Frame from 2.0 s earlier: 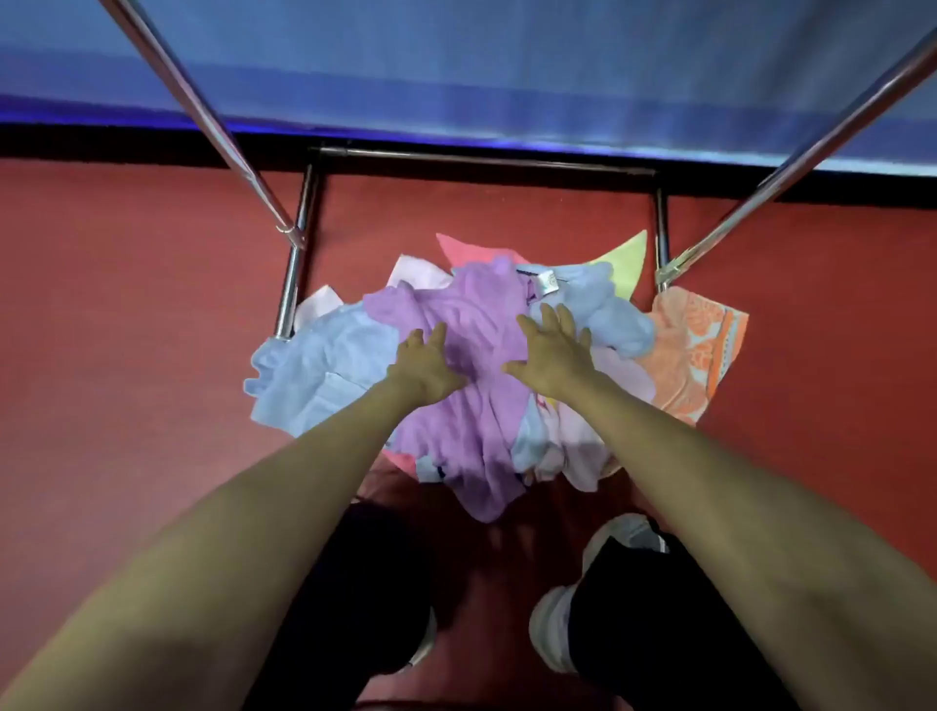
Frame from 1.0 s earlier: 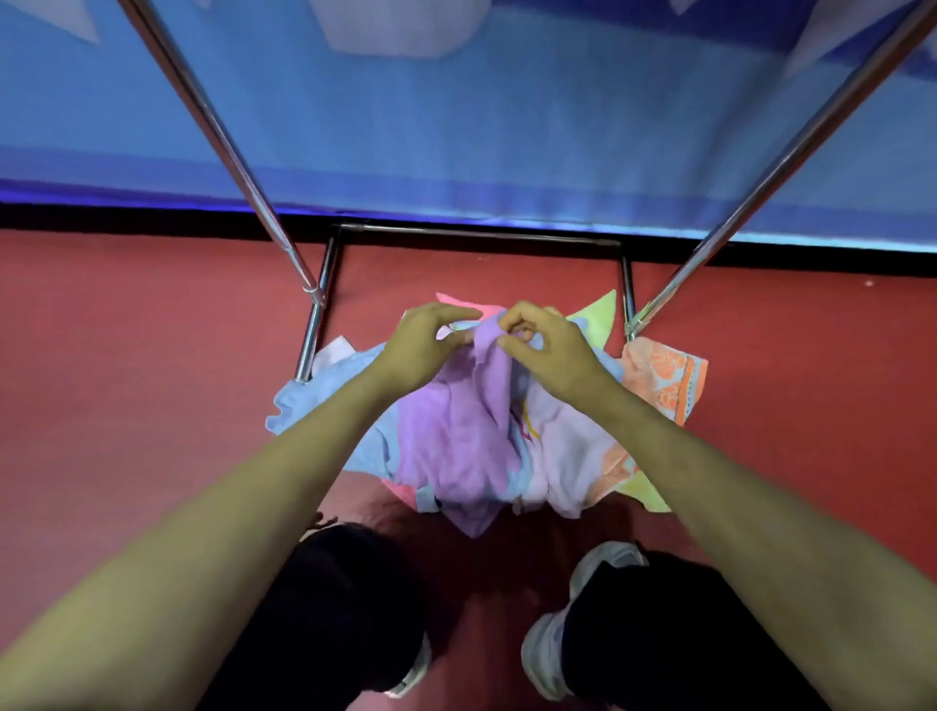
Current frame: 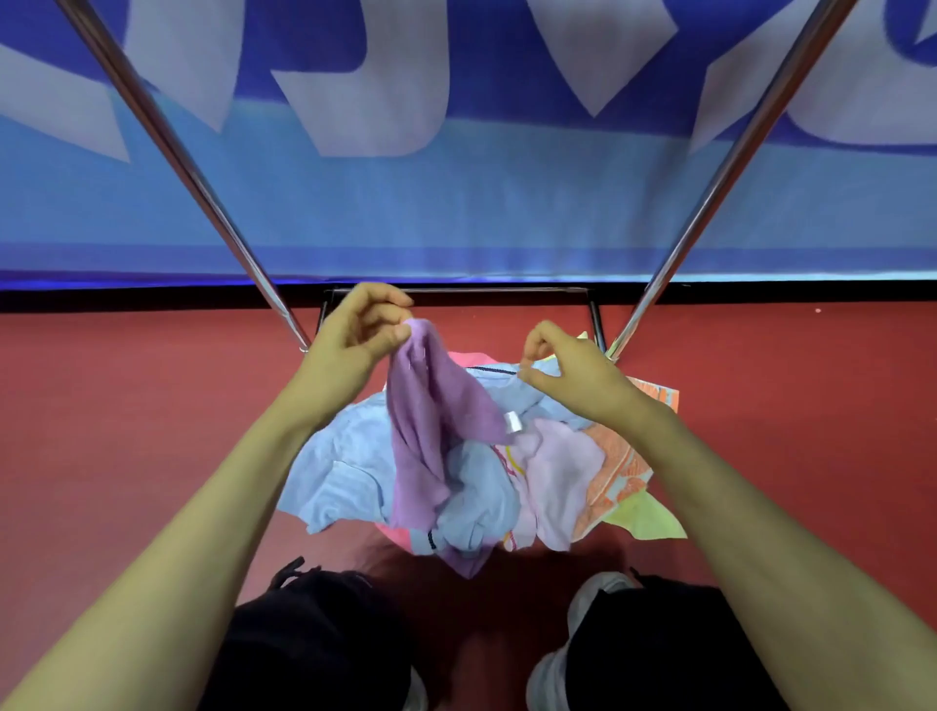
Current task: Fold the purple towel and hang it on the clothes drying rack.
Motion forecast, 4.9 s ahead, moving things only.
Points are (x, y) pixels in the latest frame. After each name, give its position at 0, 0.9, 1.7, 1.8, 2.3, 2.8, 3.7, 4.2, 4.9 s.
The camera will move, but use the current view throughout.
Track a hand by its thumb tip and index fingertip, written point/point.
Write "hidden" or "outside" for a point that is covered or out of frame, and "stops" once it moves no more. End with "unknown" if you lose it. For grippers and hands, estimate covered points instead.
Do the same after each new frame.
purple towel: (432, 418) (469, 443) (493, 435) (482, 429) (455, 419) (440, 390) (454, 412) (430, 395) (434, 392)
left hand: (407, 330)/(409, 303) (486, 371)/(485, 367) (505, 369)/(503, 367) (484, 343)/(486, 346) (473, 342)/(473, 346) (394, 269)/(403, 275) (456, 321)/(458, 322) (408, 290)/(408, 284) (402, 295)/(401, 289)
right hand: (522, 373)/(523, 358) (484, 354)/(487, 357) (505, 344)/(510, 343) (509, 349)/(512, 342) (483, 346)/(485, 352) (503, 376)/(517, 368) (483, 365)/(493, 358) (484, 379)/(487, 370) (497, 359)/(505, 357)

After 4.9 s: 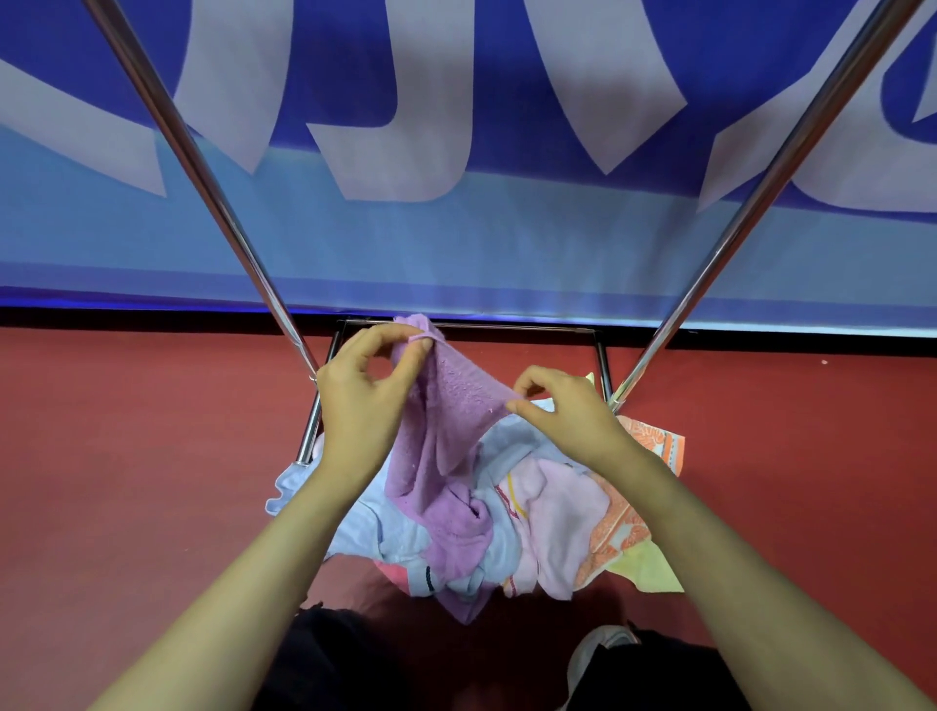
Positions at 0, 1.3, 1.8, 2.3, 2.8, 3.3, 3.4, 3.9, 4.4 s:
purple towel: (445, 437) (469, 468) (441, 434) (453, 440) (467, 452) (643, 489) hidden hidden hidden
left hand: (420, 342)/(419, 336) (495, 396)/(490, 374) (419, 341)/(415, 320) (435, 360)/(437, 337) (409, 373)/(403, 351) unknown
right hand: (507, 404)/(515, 403) (491, 376)/(497, 380) (498, 420)/(498, 410) (510, 405)/(504, 380) (582, 381)/(592, 373) unknown

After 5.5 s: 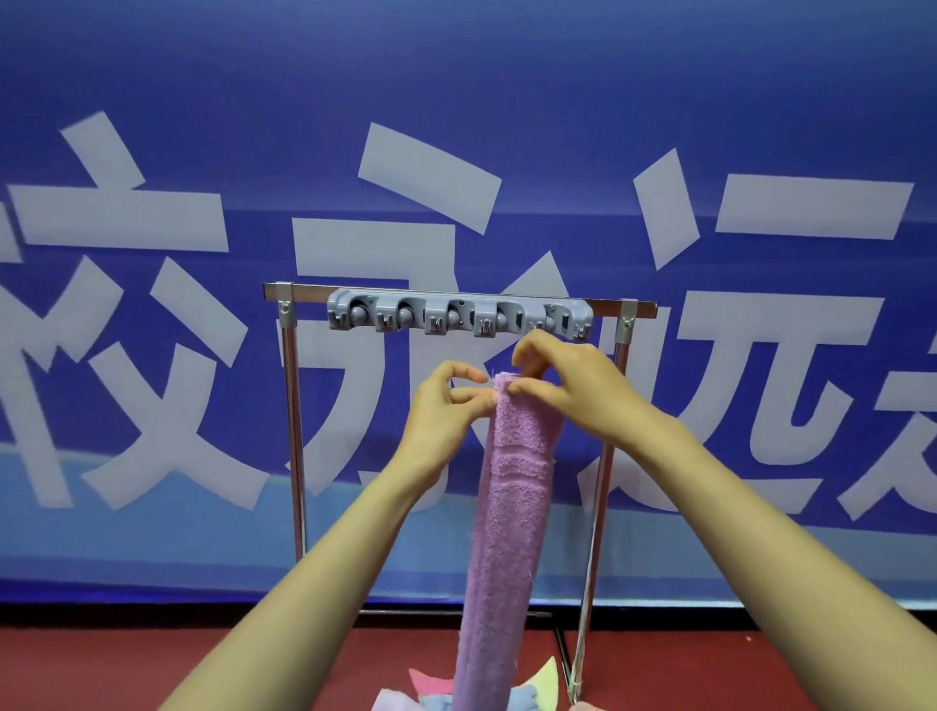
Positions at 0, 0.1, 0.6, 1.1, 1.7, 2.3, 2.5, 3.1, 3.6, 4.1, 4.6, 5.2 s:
purple towel: (507, 540) (515, 540) (505, 547) (490, 550) (516, 559) (508, 553) (515, 551) (530, 541) (495, 539) (457, 621) (465, 573) (481, 611)
left hand: (506, 396)/(487, 382) (502, 395)/(489, 385) (495, 401)/(470, 386) (485, 400)/(460, 389) (511, 458)/(488, 437) (488, 498)/(468, 484) (487, 506)/(474, 499) (505, 540)/(490, 522) (490, 487)/(472, 472) (466, 471)/(455, 463) (453, 471)/(440, 467) (462, 478)/(442, 480)
right hand: (507, 384)/(513, 367) (508, 382)/(514, 364) (532, 427)/(524, 389) (543, 392)/(546, 350) (523, 387)/(519, 388) (527, 372)/(523, 373) (521, 371)/(517, 371) (525, 362)/(521, 363) (587, 412)/(598, 389) (504, 505)/(497, 525) (489, 501)/(485, 505) (510, 490)/(526, 475)

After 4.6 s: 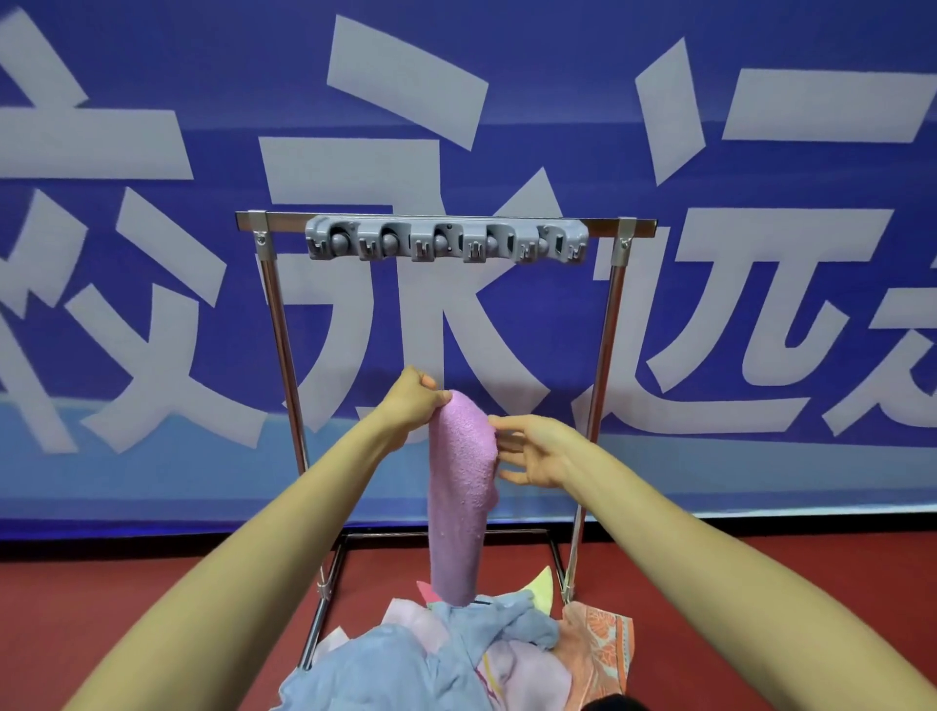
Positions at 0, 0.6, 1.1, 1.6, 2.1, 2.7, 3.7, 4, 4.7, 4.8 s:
purple towel: (461, 491) (478, 525) (516, 493) (467, 503) (476, 498) (489, 487) (457, 482) (425, 462) (337, 340) (331, 330)
left hand: (446, 397)/(432, 392) (456, 404)/(435, 406) (479, 401)/(444, 389) (464, 397)/(428, 378) (469, 399)/(441, 384) (465, 396)/(448, 369) (449, 376)/(447, 357) (419, 363)/(414, 345) (318, 241)/(315, 229) (313, 230)/(307, 221)
right hand: (483, 424)/(479, 428) (504, 413)/(520, 398) (502, 396)/(524, 383) (492, 416)/(510, 393) (505, 396)/(510, 377) (503, 389)/(514, 366) (458, 406)/(480, 408) (449, 351)/(443, 352) (325, 242)/(326, 226) (323, 230)/(322, 219)

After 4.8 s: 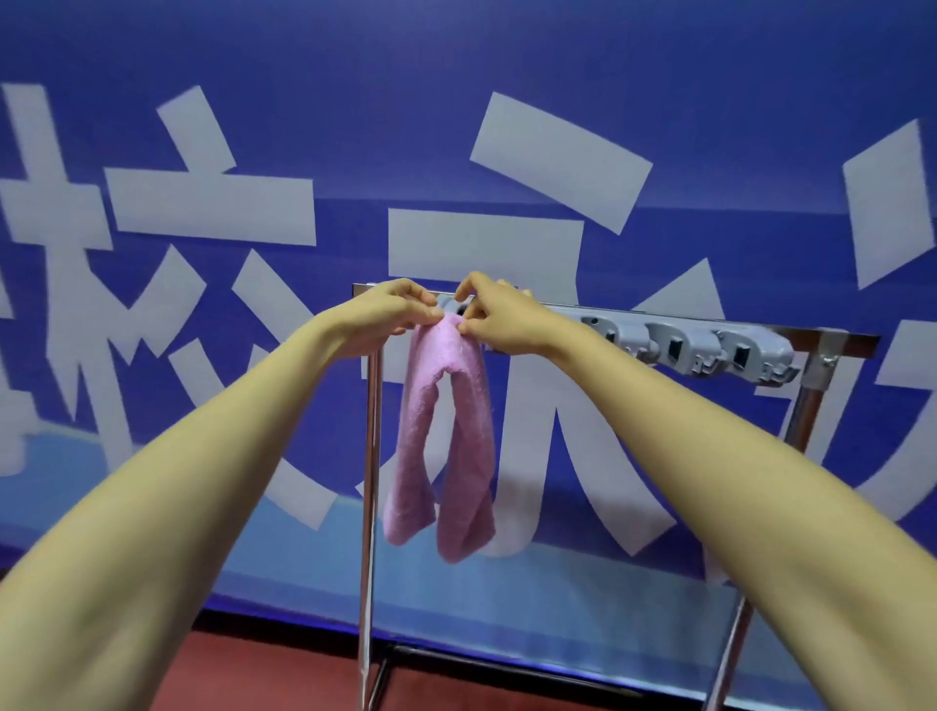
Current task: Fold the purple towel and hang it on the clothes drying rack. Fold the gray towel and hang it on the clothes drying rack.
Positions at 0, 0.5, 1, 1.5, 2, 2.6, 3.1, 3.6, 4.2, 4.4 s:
purple towel: (444, 437) (425, 432) (436, 455) (440, 524) stops
left hand: (446, 318)/(439, 306) (434, 318)/(415, 313) (430, 332)/(419, 328) (399, 391)/(407, 389) (527, 674)/(513, 620) outside outside outside outside (540, 704)/(546, 705)
right hand: (456, 318)/(455, 305) (449, 320)/(457, 306) (461, 332)/(446, 293) (494, 390)/(476, 344) (575, 672)/(563, 595) outside outside outside outside outside

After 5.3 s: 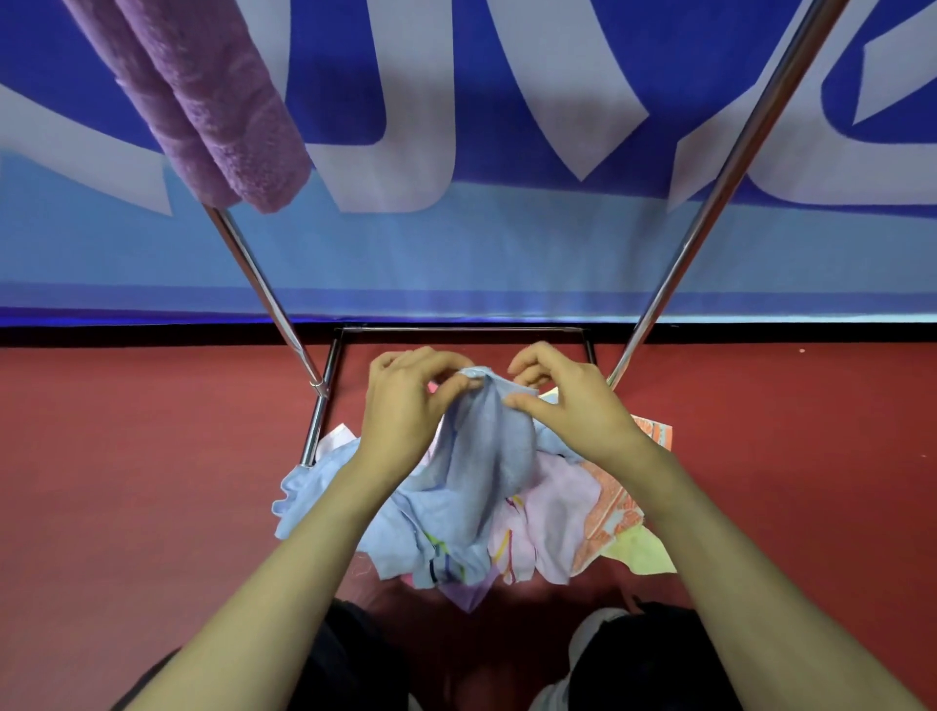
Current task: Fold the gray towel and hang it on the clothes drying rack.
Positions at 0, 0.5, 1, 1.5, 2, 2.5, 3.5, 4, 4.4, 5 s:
light gray-blue towel: (471, 472) (468, 457) (467, 480) (474, 475) (460, 447) (460, 430) hidden hidden hidden hidden
left hand: (480, 368)/(478, 373) (435, 371)/(424, 341) (489, 390)/(485, 387) (487, 376)/(496, 374) (457, 363)/(459, 346) (404, 350)/(402, 332) unknown
right hand: (506, 397)/(511, 378) (526, 387)/(519, 368) (505, 393)/(509, 390) (498, 376)/(504, 374) (518, 389)/(518, 376) (547, 392)/(548, 386) unknown

